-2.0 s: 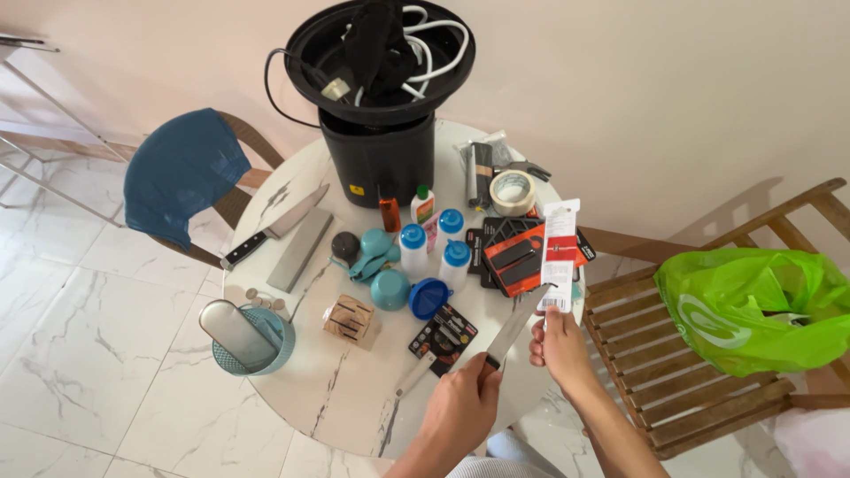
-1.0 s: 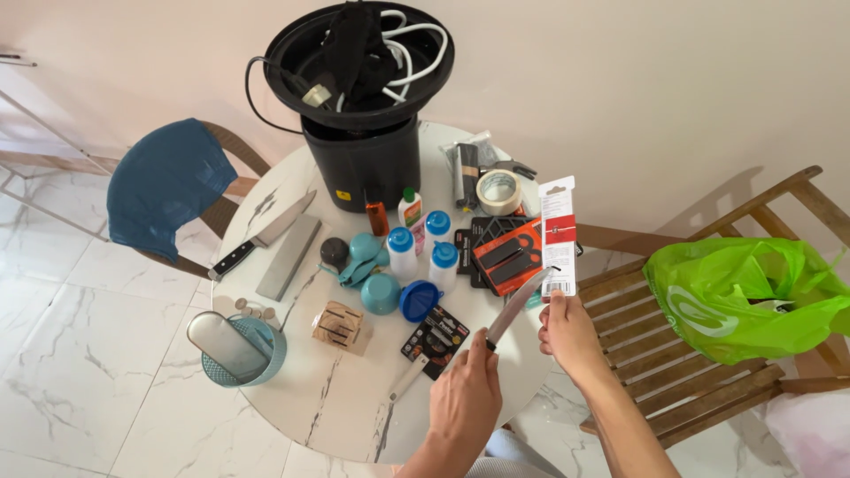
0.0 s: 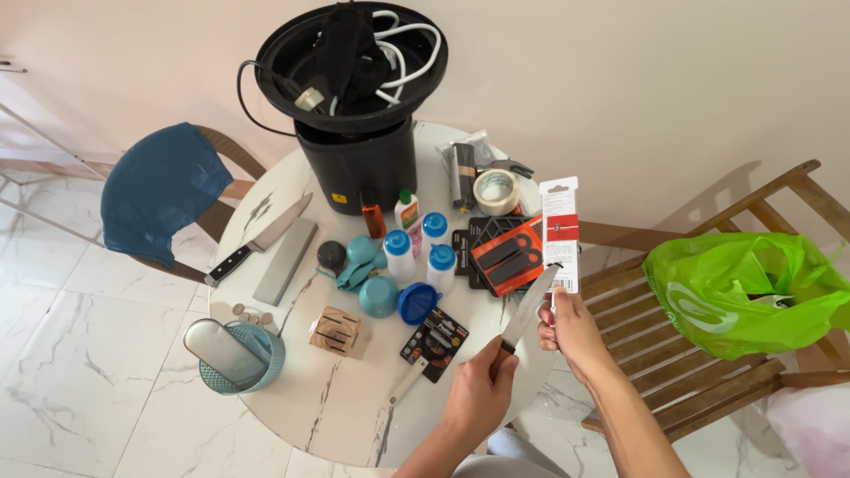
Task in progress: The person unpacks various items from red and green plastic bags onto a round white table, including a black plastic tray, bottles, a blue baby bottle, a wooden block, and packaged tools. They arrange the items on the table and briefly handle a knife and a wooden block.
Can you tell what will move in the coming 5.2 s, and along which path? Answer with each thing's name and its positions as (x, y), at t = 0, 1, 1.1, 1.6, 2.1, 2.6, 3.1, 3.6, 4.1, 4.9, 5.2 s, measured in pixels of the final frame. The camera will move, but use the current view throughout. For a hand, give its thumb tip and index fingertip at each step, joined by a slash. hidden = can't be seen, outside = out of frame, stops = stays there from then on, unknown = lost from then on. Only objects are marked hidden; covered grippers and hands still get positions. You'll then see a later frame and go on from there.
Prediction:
wooden-handled knife: (519, 321) (452, 325) (451, 325) (420, 308) stops
all-steel knife: (545, 317) (546, 336) (544, 340) (509, 308) (511, 311) (518, 325) (569, 350) (556, 322) (463, 301) (237, 403) (251, 408)
knife packaging card: (560, 235) (534, 268) (531, 273) (493, 294) (494, 296) (493, 297) (491, 311) (476, 319) (430, 330) stops
wooden knife block: (339, 332) (339, 332) (339, 332) (339, 332) (339, 332) (339, 332) (339, 332) (339, 332) (339, 332) (339, 332) (325, 316)
left hand: (511, 363)/(503, 348) (452, 354)/(439, 344) (446, 349)/(439, 344) (494, 308)/(496, 310) (492, 298)/(497, 305) (462, 264)/(473, 264) (471, 274)/(463, 281) (458, 311)/(450, 307) (444, 356)/(423, 321) (249, 440)/(230, 415) (258, 445)/(240, 415)
right hand: (558, 288)/(545, 304) (548, 319)/(536, 328) (545, 324)/(536, 334) (523, 343)/(530, 325) (523, 346)/(531, 331) (534, 353)/(545, 343) (568, 372)/(558, 370) (563, 348)/(536, 340) (463, 326)/(442, 322) (333, 334)/(286, 288) (316, 341)/(305, 295)

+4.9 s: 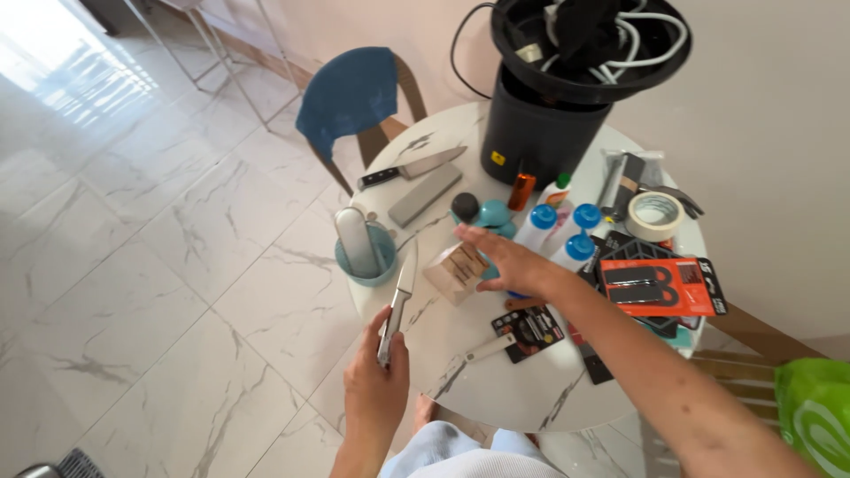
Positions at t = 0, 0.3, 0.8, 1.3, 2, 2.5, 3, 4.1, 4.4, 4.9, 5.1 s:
all-steel knife: (398, 303) (413, 312) (436, 283) (442, 282) (456, 283) (394, 308) (421, 300) (423, 324) (425, 320) (426, 307) (429, 302)
wooden knife block: (456, 271) (462, 269) (457, 264) (458, 264) (458, 266) (460, 268) (466, 257) (468, 255) (470, 256) (498, 293) (504, 304)
left hand: (398, 338)/(389, 309) (413, 345)/(405, 313) (436, 315)/(435, 287) (446, 319)/(440, 294) (459, 316)/(456, 286) (396, 333)/(387, 311) (431, 342)/(424, 307) (423, 354)/(426, 324) (428, 346)/(424, 321) (424, 326)/(420, 320) (427, 330)/(420, 320)
right hand: (476, 287)/(457, 228) (457, 286)/(465, 242) (459, 281)/(469, 238) (461, 282)/(471, 238) (461, 285)/(471, 239) (473, 284)/(475, 237) (474, 249)/(490, 220) (480, 245)/(498, 213) (476, 257)/(494, 219) (516, 280)/(536, 256) (521, 292)/(541, 267)

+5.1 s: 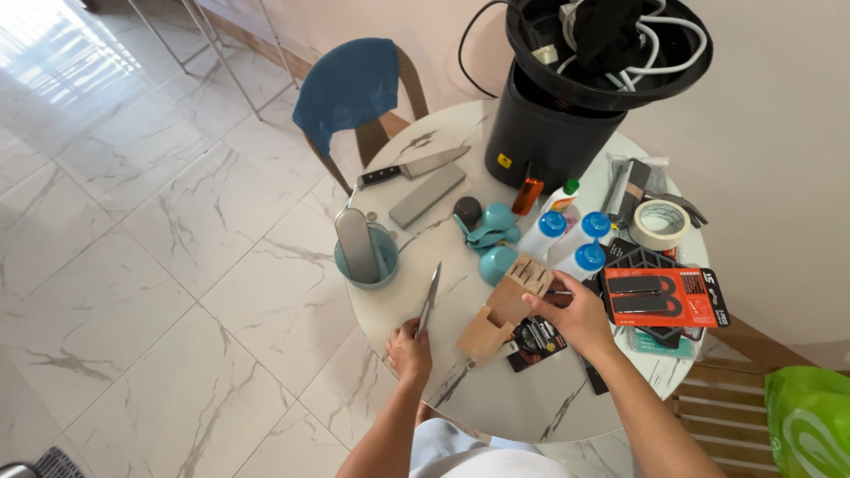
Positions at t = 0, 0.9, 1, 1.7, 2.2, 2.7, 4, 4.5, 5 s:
all-steel knife: (428, 305) (463, 302) stops
wooden knife block: (505, 309) (518, 289) (521, 289) (541, 257) (546, 262) (544, 279) (556, 291) (556, 288) (592, 260)
clear plastic wrap: hidden hidden hidden (543, 210) (516, 224) (502, 220) (566, 230) (543, 230) (552, 261)
left hand: (423, 332)/(416, 322) (492, 312)/(486, 287) (495, 306)/(490, 283) (517, 240)/(516, 240) (500, 225)/(508, 236) (483, 206)/(499, 224) (546, 247)/(539, 227) (520, 236)/(519, 244) (545, 258)/(536, 246)
right hand: (526, 300)/(544, 274) (524, 292)/(543, 276) (531, 288)/(548, 277) (586, 213)/(579, 205) (548, 235)/(566, 200) (584, 246)/(568, 217) (631, 226)/(576, 221) (629, 218)/(571, 214) (686, 215)/(612, 192)

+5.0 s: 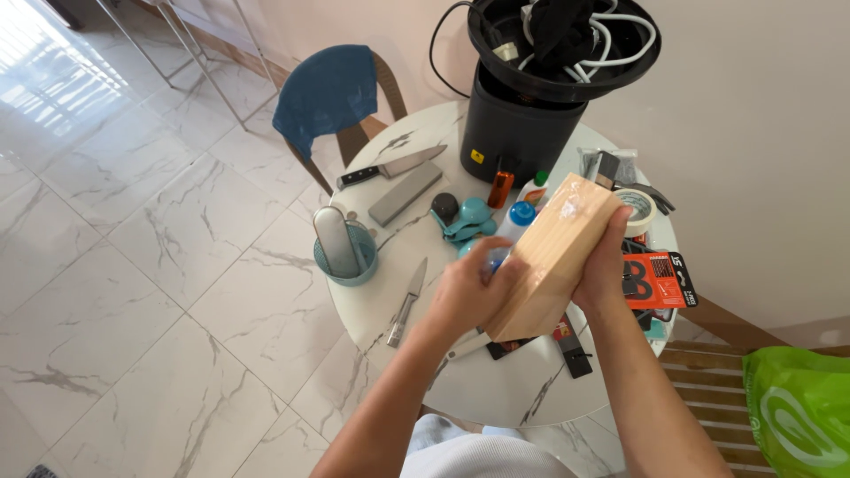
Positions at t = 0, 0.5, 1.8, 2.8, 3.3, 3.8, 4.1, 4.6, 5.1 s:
wooden knife block: (555, 259) (545, 271) (519, 296) (504, 248) (471, 241) (427, 244) (436, 275) (439, 281) (431, 290)
clear plastic wrap: (518, 263) (535, 212) (521, 225) (532, 206) (547, 283) (613, 307) (685, 306) (713, 308) (697, 301)
left hand: (510, 260)/(502, 249) (531, 251)/(523, 201) (501, 241)/(501, 218) (498, 264)/(469, 208) (456, 215)/(416, 190) (434, 235)/(410, 186) (451, 288)/(446, 237) (446, 302)/(449, 255) (528, 307)/(499, 252)
right hand: (636, 210)/(569, 194) (614, 201)/(569, 178) (503, 272)/(520, 212) (477, 264)/(521, 223) (513, 301)/(560, 268) (616, 312)/(660, 284) (705, 299)/(764, 282) (808, 313)/(799, 317) (780, 311)/(770, 303)

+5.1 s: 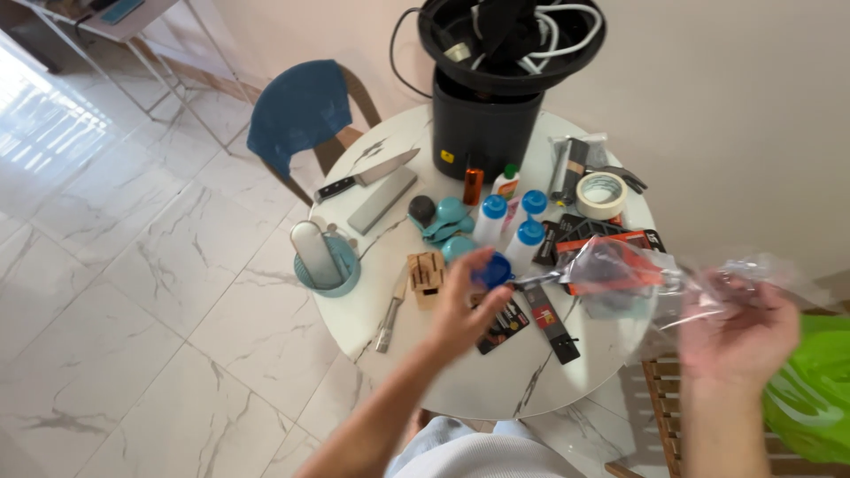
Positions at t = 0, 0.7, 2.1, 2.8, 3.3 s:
clear plastic wrap: (684, 285) (709, 416) hidden hidden hidden
green plastic bag: (807, 382) (807, 382) (788, 466) outside (841, 476)
left hand: (514, 300)/(484, 248) (756, 425)/(748, 392) outside (837, 366)/outside (736, 452)/(740, 424)
right hand: (766, 291)/(757, 284) (739, 439)/(720, 415) outside outside outside

